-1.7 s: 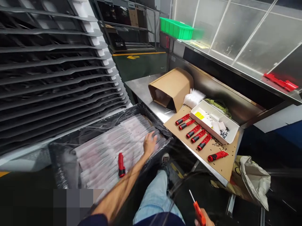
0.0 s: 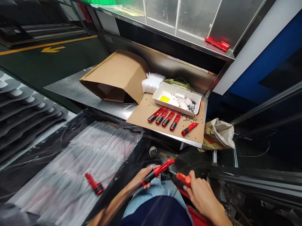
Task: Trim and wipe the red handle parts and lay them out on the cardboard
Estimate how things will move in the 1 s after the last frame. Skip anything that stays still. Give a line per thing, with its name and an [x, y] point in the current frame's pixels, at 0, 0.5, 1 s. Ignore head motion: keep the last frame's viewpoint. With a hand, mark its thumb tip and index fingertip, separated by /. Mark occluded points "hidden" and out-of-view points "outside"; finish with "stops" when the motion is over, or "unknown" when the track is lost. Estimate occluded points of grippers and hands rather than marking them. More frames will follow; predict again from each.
red and black handle part: [158, 171] [160, 166] [162, 165]
orange-handled trimming tool: [183, 178] [179, 186] [175, 186]
left hand: [154, 164]/[160, 165] [154, 167]/[161, 164] [158, 161]/[164, 159]
right hand: [192, 181]/[191, 173] [190, 187]/[189, 176] [186, 187]/[184, 175]

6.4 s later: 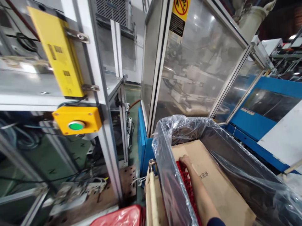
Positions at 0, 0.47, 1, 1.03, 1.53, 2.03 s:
all-red plastic handle shell: hidden [194, 146] [129, 172] [117, 175] hidden hidden

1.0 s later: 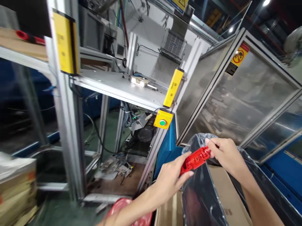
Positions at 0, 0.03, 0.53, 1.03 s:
all-red plastic handle shell: [195, 160] [190, 159] [98, 137] [75, 117]
left hand: [194, 175]/[192, 154] [187, 172]/[188, 155] [90, 130]/[115, 136] [60, 108]/[87, 112]
right hand: [206, 138]/[213, 156] [201, 135]/[207, 155] [113, 157]/[119, 156] [51, 138]/[83, 131]

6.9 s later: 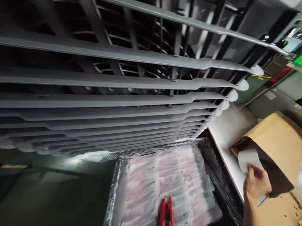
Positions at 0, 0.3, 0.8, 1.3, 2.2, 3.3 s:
red and black handle part: [169, 212] [169, 212] [169, 212] [176, 221] hidden [228, 212]
white foam sleeve: [250, 160] outside outside [165, 203] [211, 174] [221, 203]
right hand: [248, 163]/[245, 164] outside outside outside unknown

